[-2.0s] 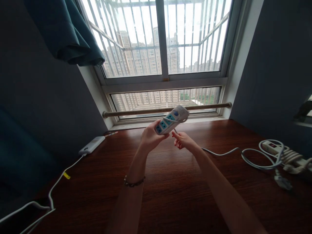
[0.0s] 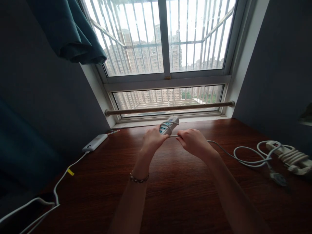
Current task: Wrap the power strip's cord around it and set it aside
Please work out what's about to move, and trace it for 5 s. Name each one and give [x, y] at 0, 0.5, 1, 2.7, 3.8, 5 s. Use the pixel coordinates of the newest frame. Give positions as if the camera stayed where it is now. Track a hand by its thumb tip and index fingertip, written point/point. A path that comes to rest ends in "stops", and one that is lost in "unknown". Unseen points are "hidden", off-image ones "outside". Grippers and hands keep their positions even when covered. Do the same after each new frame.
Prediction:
white power strip with blue sockets and cord: [168, 127] [183, 155] [179, 129] [178, 139] [185, 126] [153, 109]
left hand: [169, 135]/[163, 128] [173, 164]/[179, 150] [177, 135]/[176, 126] [176, 148]/[179, 135] [181, 127]/[182, 124] [157, 120]/[145, 109]
right hand: [178, 138]/[181, 140] [181, 143]/[181, 143] [180, 131]/[181, 132] [185, 143]/[185, 145] [182, 132]/[182, 137] [184, 139]/[188, 145]

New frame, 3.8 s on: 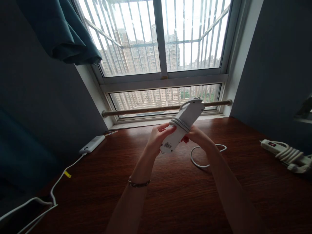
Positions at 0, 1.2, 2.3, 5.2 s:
white power strip with blue sockets and cord: [181, 125] [148, 109] [175, 142] [182, 130]
left hand: [176, 127]/[178, 124] [153, 121]/[140, 110] [175, 148]/[175, 144] [170, 143]/[172, 141]
right hand: [178, 132]/[178, 137] [180, 139]/[184, 145] [180, 137]/[183, 137] [170, 138]/[168, 140]

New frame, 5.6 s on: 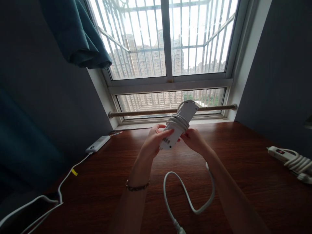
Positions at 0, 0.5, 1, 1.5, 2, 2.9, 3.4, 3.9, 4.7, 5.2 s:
white power strip with blue sockets and cord: [178, 124] [175, 123] [178, 123] [171, 122] [143, 120] [194, 173] [180, 126] [180, 128] [158, 119] [193, 171]
left hand: [173, 129]/[169, 126] [172, 128]/[168, 125] [175, 130]/[174, 124] [172, 127]/[168, 124] [145, 125]/[136, 123] [176, 175]/[182, 163] [176, 133]/[171, 124] [177, 133]/[175, 125] [160, 128]/[153, 118] [175, 171]/[187, 159]
right hand: [178, 135]/[180, 141] [182, 128]/[184, 139] [187, 124]/[187, 134] [181, 145]/[180, 138] [192, 140]/[194, 144] [192, 133]/[192, 131] [184, 136]/[188, 142] [186, 135]/[192, 138] [196, 135]/[197, 136] [189, 139]/[187, 137]

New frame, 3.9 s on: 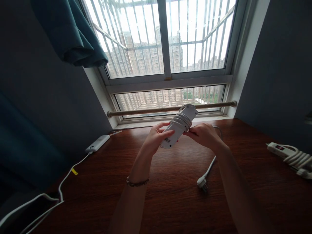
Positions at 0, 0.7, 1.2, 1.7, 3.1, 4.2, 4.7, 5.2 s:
white power strip with blue sockets and cord: [178, 125] [156, 117] [191, 169] [187, 126] [183, 149] [195, 194] [207, 170] [191, 125]
left hand: [174, 131]/[173, 123] [158, 126]/[151, 116] [173, 170]/[185, 156] [175, 134]/[173, 125] [178, 151]/[180, 149] [180, 176]/[186, 160] [182, 165]/[191, 149] [174, 134]/[169, 115]
right hand: [184, 133]/[190, 135] [194, 132]/[196, 133] [187, 137]/[185, 135] unknown

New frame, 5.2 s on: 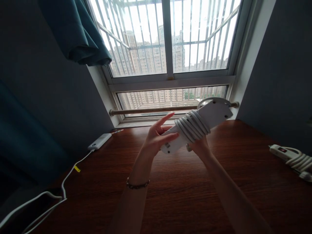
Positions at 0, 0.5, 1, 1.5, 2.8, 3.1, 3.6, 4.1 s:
white power strip with blue sockets and cord: [194, 125] [162, 115] [173, 119] [176, 119] [182, 110] [182, 112] [184, 114] [186, 120]
left hand: [178, 133]/[173, 115] [156, 119]/[160, 120] [170, 124]/[165, 120] [173, 127]/[168, 117] [174, 128]/[166, 113] [178, 131]/[168, 114] [182, 131]/[172, 116] [185, 131]/[176, 119]
right hand: [179, 132]/[177, 129] [184, 135]/[179, 130] [182, 127]/[181, 125] [186, 126]/[183, 129] [179, 134]/[181, 133] [180, 132]/[186, 134] [185, 127]/[192, 127] [191, 122]/[203, 118]

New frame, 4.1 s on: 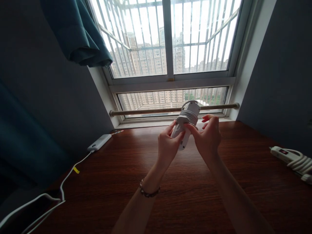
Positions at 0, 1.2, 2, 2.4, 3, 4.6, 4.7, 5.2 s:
white power strip with blue sockets and cord: [187, 122] [187, 118] [173, 123] [195, 135] [281, 169] [283, 170] stops
cream power strip with red switch: [299, 162] [299, 162] [299, 162] [299, 162] [299, 162] hidden [309, 163] [298, 160]
left hand: [185, 132]/[176, 120] [185, 131]/[170, 117] [175, 129]/[176, 127] [202, 147]/[201, 146] [200, 186]/[199, 177] [178, 178]/[178, 174] stops
right hand: [191, 123]/[203, 119] [186, 128]/[189, 115] [176, 137]/[182, 128] unknown

